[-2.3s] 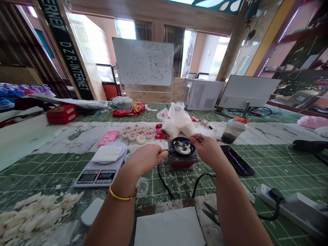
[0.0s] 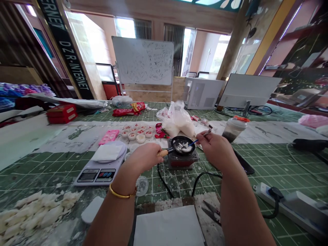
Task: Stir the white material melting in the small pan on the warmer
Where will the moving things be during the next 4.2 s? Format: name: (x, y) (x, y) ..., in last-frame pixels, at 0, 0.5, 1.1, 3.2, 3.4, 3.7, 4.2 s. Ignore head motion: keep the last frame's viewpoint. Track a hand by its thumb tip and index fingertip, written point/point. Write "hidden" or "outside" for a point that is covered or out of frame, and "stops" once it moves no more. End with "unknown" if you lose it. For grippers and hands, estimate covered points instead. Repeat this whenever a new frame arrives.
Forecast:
thin blue stirring tool: (199, 138) (196, 139) (233, 127) hidden hidden hidden (264, 122)
right hand: (198, 135)/(197, 142) (195, 136)/(195, 141) (283, 131)/(252, 112) unknown

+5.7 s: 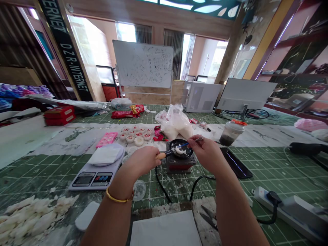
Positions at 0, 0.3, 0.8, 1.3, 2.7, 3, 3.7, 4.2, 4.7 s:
right hand: (189, 140)/(187, 144) (193, 138)/(192, 142) (192, 141)/(190, 146) (194, 141)/(192, 147) (186, 144)/(184, 149) (185, 146)/(182, 150) (190, 144)/(188, 149) (190, 144)/(189, 149) (192, 142)/(190, 146)

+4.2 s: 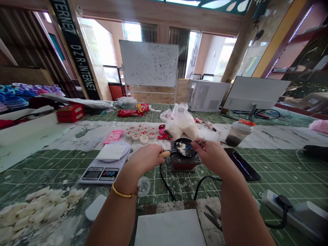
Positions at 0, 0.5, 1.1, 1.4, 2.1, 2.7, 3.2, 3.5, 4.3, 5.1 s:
thin blue stirring tool: (195, 144) (200, 144) (199, 144) (200, 145) (196, 144) (199, 144) (196, 143) (201, 141) (192, 145) (199, 143)
right hand: (196, 143)/(194, 149) (197, 141)/(195, 145) (198, 143)/(196, 148) (200, 142)/(198, 147) (195, 142)/(193, 146) (199, 141)/(197, 147) (195, 142)/(193, 147) (200, 139)/(198, 143) (192, 143)/(189, 146) (197, 141)/(194, 148)

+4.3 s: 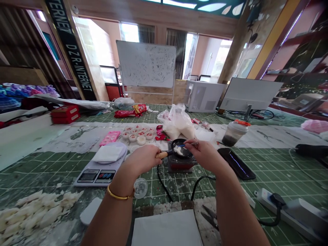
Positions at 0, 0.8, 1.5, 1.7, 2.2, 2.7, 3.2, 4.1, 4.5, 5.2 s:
thin blue stirring tool: (188, 146) (195, 143) (197, 144) (192, 144) (196, 144) (190, 146) (195, 143) (193, 145) stops
right hand: (188, 144)/(185, 146) (193, 141)/(190, 148) (194, 142)/(193, 149) (193, 141)/(191, 146) (193, 142)/(193, 147) (190, 144)/(188, 148) (194, 144)/(192, 148) (192, 142)/(189, 147) (192, 145)/(190, 149) (190, 145)/(187, 149)

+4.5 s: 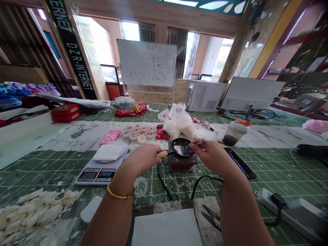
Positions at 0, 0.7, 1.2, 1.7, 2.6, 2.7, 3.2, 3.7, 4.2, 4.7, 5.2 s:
right hand: (193, 144)/(190, 149) (191, 144)/(188, 148) (191, 144)/(188, 147) (192, 144)/(190, 148) (191, 144)/(188, 149) (191, 144)/(188, 147) (194, 144)/(192, 149) (189, 144)/(185, 147) (192, 143)/(189, 146) (197, 144)/(196, 150) (197, 140)/(195, 143)

